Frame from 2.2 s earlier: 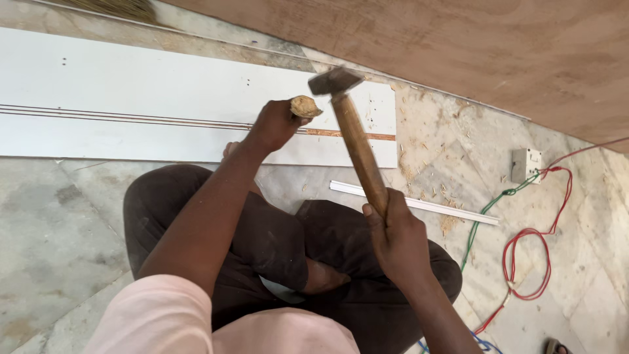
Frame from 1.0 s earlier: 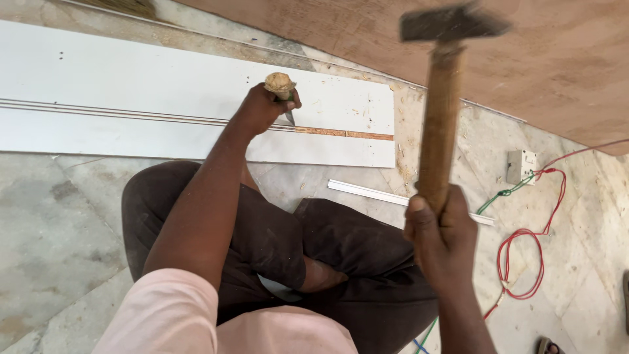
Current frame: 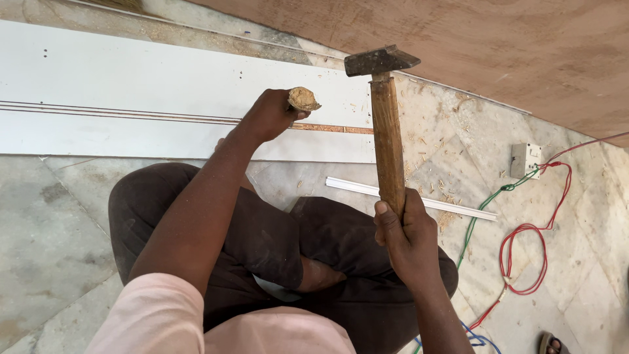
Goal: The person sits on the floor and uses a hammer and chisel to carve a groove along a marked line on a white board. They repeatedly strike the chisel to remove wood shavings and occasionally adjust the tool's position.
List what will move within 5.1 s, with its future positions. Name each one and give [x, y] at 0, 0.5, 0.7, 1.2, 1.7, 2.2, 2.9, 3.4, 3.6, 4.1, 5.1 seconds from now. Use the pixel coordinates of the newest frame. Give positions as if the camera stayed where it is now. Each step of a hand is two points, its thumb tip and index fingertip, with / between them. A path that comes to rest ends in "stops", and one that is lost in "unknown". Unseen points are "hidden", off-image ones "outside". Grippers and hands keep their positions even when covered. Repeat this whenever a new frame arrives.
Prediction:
wooden-handled hammer: [388, 146] [379, 134] [350, 151] [390, 131] [351, 154] [378, 152] [361, 153] [371, 131] [336, 149] [347, 134] [318, 155]
chisel with frayed wooden handle: [299, 106] [302, 109] [299, 109] [303, 106] [300, 112] [283, 95] [292, 105] stops
left hand: [307, 113]/[301, 106] [307, 114]/[306, 105] [305, 114]/[305, 107] [308, 115]/[300, 112] [308, 120]/[305, 109] [294, 105]/[296, 100] [302, 113]/[296, 108] [302, 115]/[293, 111] [301, 115]/[295, 109] [299, 115]/[291, 112] [295, 114]/[298, 103]
right hand: [379, 203]/[384, 205] [379, 200]/[387, 194] [363, 200]/[377, 192] [383, 193]/[398, 185] [365, 198]/[378, 199] [379, 211]/[384, 213] [363, 209]/[369, 210] [375, 206]/[388, 197] [354, 196]/[369, 190] [366, 198]/[378, 195] [335, 189]/[352, 184]

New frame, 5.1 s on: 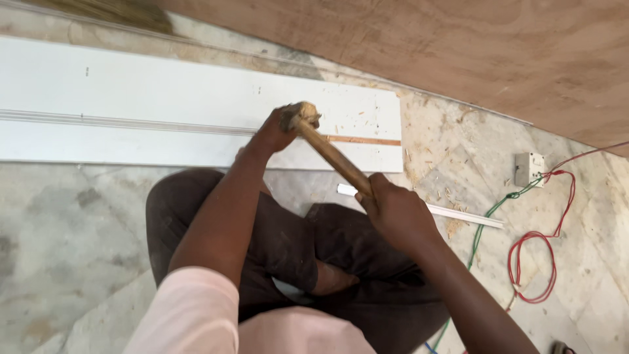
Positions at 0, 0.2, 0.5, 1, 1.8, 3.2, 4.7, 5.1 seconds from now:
wooden-handled hammer: [337, 160] [336, 124] [355, 133] [392, 146] [407, 173] [352, 116] [312, 110] [321, 88]
chisel with frayed wooden handle: [308, 118] [302, 117] [299, 119] [271, 109] [315, 103] [284, 118] [281, 121] [284, 111]
left hand: [311, 123]/[312, 113] [309, 124]/[306, 119] [310, 126]/[311, 123] [281, 107]/[281, 106] [324, 112]/[319, 110] [304, 123]/[298, 122] [297, 119]/[294, 119] [301, 117]/[292, 112]
right hand: [353, 192]/[369, 188] [369, 189]/[383, 176] [384, 187]/[401, 183] [398, 195]/[407, 199] [402, 194]/[391, 200] [372, 164]/[377, 164] [337, 134]/[361, 126] [357, 132]/[380, 125]

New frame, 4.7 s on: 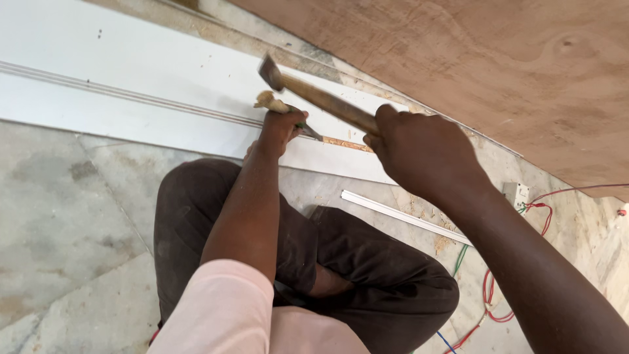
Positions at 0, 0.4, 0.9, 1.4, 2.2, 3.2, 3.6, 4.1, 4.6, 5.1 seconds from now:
wooden-handled hammer: [342, 111] [356, 90] [360, 99] [346, 88] [338, 92] [304, 120] [308, 118] [323, 121] [312, 111] [297, 108]
chisel with frayed wooden handle: [289, 114] [295, 104] [304, 113] [299, 114] [290, 118] [289, 127] [291, 127] [293, 129] [294, 123] [297, 128]
left hand: [306, 115]/[302, 114] [311, 114]/[303, 107] [314, 124]/[308, 122] [310, 121]/[307, 118] [309, 119]/[302, 115] [311, 123]/[306, 118] [311, 124]/[306, 117] [311, 129]/[304, 123] [311, 124]/[306, 114] [317, 124]/[312, 120]
right hand: [365, 140]/[389, 134] [387, 140]/[409, 137] [389, 147]/[406, 142] [388, 145]/[406, 136] [372, 145]/[390, 139] [356, 156]/[379, 146] [353, 150]/[376, 137] [355, 148]/[376, 138] [356, 145]/[378, 134] [348, 145]/[370, 133]

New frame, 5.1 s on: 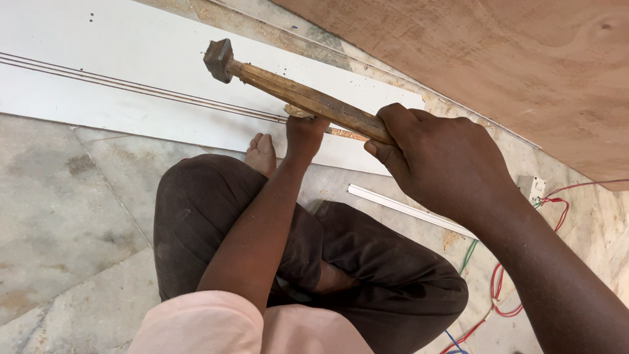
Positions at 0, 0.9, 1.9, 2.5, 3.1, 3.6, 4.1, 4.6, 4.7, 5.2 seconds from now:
wooden-handled hammer: [316, 102] [333, 107] [428, 134] [409, 187] [506, 243] [514, 263] [514, 258] [569, 309] [525, 292] [514, 282]
chisel with frayed wooden handle: [308, 117] [304, 114] [312, 86] [397, 124] [553, 222] [584, 249] [594, 248] [431, 200] [417, 191] [392, 180]
left hand: [329, 114]/[324, 109] [324, 117]/[322, 111] [334, 89]/[327, 87] [427, 138]/[424, 121] [569, 246]/[584, 227] [570, 261]/[593, 249] [576, 257]/[617, 247] [438, 220]/[435, 207] [425, 212]/[420, 200] [404, 199]/[395, 193]
right hand: [370, 147]/[394, 134] [386, 147]/[406, 137] [438, 185]/[436, 191] [394, 229]/[391, 220] [503, 250]/[492, 228] [519, 261]/[508, 237] [523, 259]/[509, 238] [555, 297]/[569, 300] [516, 277]/[523, 279] [508, 270]/[517, 274]

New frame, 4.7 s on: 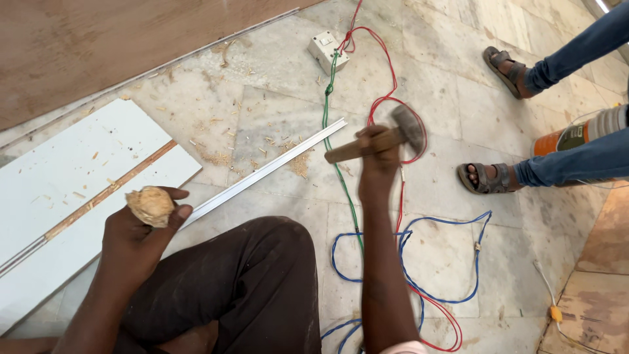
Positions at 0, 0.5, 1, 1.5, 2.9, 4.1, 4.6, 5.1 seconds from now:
wooden-handled hammer: [378, 143] [374, 136] [354, 151] [353, 153] [341, 154] [77, 204] [113, 232] [113, 228]
chisel with frayed wooden handle: [154, 208] [136, 219] [140, 219] [223, 169] [213, 194] outside outside outside
left hand: [187, 213]/[182, 201] [170, 216]/[167, 214] [173, 213]/[171, 215] [255, 168]/[248, 156] [251, 179]/[245, 176] outside [11, 239]/[8, 231] [16, 238]/[15, 232]
right hand: [360, 139]/[367, 133] [360, 133]/[370, 127] [344, 141]/[352, 137] [340, 152]/[348, 145] [329, 153]/[337, 146] [39, 213]/[55, 196] [95, 249]/[108, 231] [101, 247]/[112, 229]

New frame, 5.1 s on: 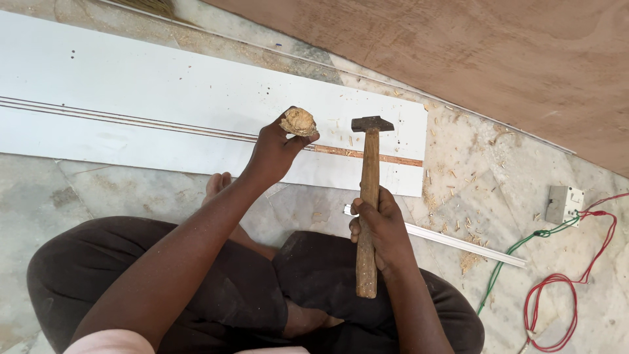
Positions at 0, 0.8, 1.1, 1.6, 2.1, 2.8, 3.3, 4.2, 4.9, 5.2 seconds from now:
wooden-handled hammer: [370, 195] [380, 179] [383, 185] [389, 184] [370, 184] [386, 181] [358, 178] [421, 175] [387, 182] [412, 176]
chisel with frayed wooden handle: [299, 128] [303, 132] [288, 123] [304, 131] [314, 132] [311, 128] [309, 128] [279, 113] [304, 136] [310, 138]
left hand: [314, 137]/[310, 129] [307, 141]/[307, 125] [302, 131]/[299, 130] [309, 135]/[307, 115] [315, 139]/[315, 126] [322, 135]/[315, 105] [316, 134]/[314, 105] [292, 121]/[291, 117] [309, 145]/[308, 122] [311, 146]/[314, 122]
right hand: [356, 200]/[358, 190] [366, 199]/[367, 183] [369, 198]/[370, 185] [376, 201]/[378, 186] [373, 227]/[389, 212] [392, 206]/[407, 212] [366, 207]/[386, 204] [407, 194]/[407, 201] [378, 201]/[380, 210] [398, 210]/[402, 212]

